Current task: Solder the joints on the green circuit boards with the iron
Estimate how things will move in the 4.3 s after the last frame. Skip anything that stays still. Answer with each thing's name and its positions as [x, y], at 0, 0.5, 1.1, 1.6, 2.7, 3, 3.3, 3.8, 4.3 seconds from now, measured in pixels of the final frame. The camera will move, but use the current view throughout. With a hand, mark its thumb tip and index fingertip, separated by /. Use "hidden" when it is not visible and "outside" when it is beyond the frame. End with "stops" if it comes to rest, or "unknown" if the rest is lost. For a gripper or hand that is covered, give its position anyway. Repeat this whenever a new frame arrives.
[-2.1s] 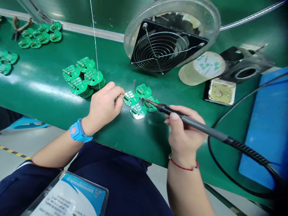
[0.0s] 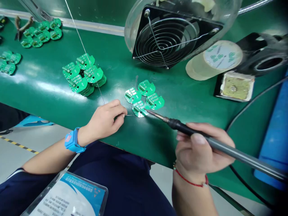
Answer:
soldering iron: [212, 142] [200, 142] [199, 142] [200, 142] [212, 140] stops
solder wire: [87, 57] [92, 65] [102, 64] [109, 63] [134, 60] [133, 60] [136, 58] [131, 58] [134, 59]
left hand: [121, 112]/[126, 115] [122, 112]/[126, 114] [129, 113]/[130, 115] [134, 113]/[132, 114] [143, 100]/[154, 99] [146, 102]/[153, 100] [147, 103]/[156, 101] [148, 103]/[165, 98] [150, 103]/[171, 96]
right hand: [191, 130]/[189, 122] [176, 132]/[174, 126] [176, 131]/[175, 126] [175, 131]/[173, 125] [192, 127]/[191, 122] [191, 127]/[191, 122] [192, 128]/[191, 122] [191, 126]/[191, 120] [191, 127]/[189, 121]

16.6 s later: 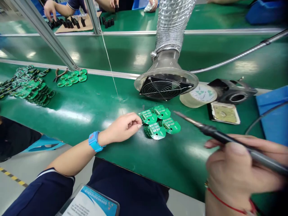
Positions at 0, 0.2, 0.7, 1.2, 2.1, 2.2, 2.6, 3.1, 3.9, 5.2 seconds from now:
soldering iron: [234, 144] [211, 147] [198, 145] [196, 145] [196, 146] [198, 145] [194, 143] [194, 143] [188, 143] [216, 144]
solder wire: [112, 72] [115, 76] [122, 83] [125, 88] [127, 92] [125, 92] [126, 93] [129, 94] [138, 86] [137, 72]
left hand: [138, 124]/[139, 126] [135, 124]/[137, 127] [135, 120]/[136, 125] [138, 122]/[140, 125] [138, 122]/[144, 123] [138, 122]/[144, 123] [140, 121]/[145, 123] [142, 121]/[145, 123] [155, 139]/[153, 139] [138, 107]/[141, 110]
right hand: [215, 141]/[227, 139] [192, 140]/[200, 139] [180, 138]/[187, 138] [179, 139]/[186, 137] [182, 139]/[188, 138] [183, 139]/[189, 138] [180, 137]/[186, 135] [180, 137]/[186, 136] [169, 138]/[173, 126] [198, 136]/[197, 131]

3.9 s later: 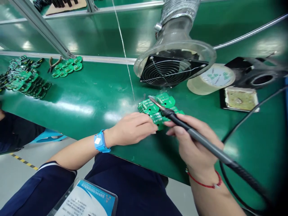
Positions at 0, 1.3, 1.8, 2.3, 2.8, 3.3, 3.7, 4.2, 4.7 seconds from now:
soldering iron: [194, 133] [228, 133] [222, 130] [224, 130] [223, 129] [222, 129] [221, 128] [228, 141] [215, 142]
solder wire: [125, 54] [119, 45] [122, 52] [123, 54] [123, 55] [125, 56] [120, 59] [125, 61] [111, 72]
left hand: [155, 130]/[153, 130] [137, 95]/[141, 99] [137, 97]/[142, 100] [139, 97]/[144, 100] [141, 98]/[147, 101] [145, 99]/[149, 102] [147, 100]/[150, 105] [141, 112]/[145, 116] [137, 123]/[141, 128]
right hand: [172, 128]/[177, 115] [206, 125]/[206, 119] [205, 124]/[208, 117] [207, 125]/[209, 117] [209, 124]/[210, 116] [206, 123]/[207, 116] [206, 123]/[207, 116] [226, 137]/[223, 132] [212, 138]/[209, 132]

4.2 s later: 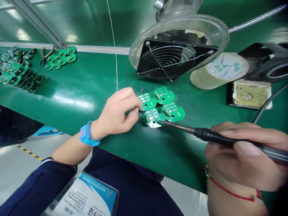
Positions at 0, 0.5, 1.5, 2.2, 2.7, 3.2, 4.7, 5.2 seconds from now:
soldering iron: [230, 142] [215, 143] [213, 141] [229, 141] [241, 142] [238, 141] hidden hidden
solder wire: [115, 48] [100, 62] [109, 66] [106, 60] [127, 52] [131, 55] [93, 43] [101, 40]
left hand: [135, 108]/[139, 112] [130, 120]/[135, 124] [139, 123]/[141, 126] [140, 119]/[148, 122] [155, 114]/[157, 118] [156, 113]/[157, 117] [135, 91]/[137, 91] [144, 95]/[142, 95]
right hand: [229, 138]/[225, 131] [212, 138]/[209, 132] [208, 136]/[207, 130] unknown

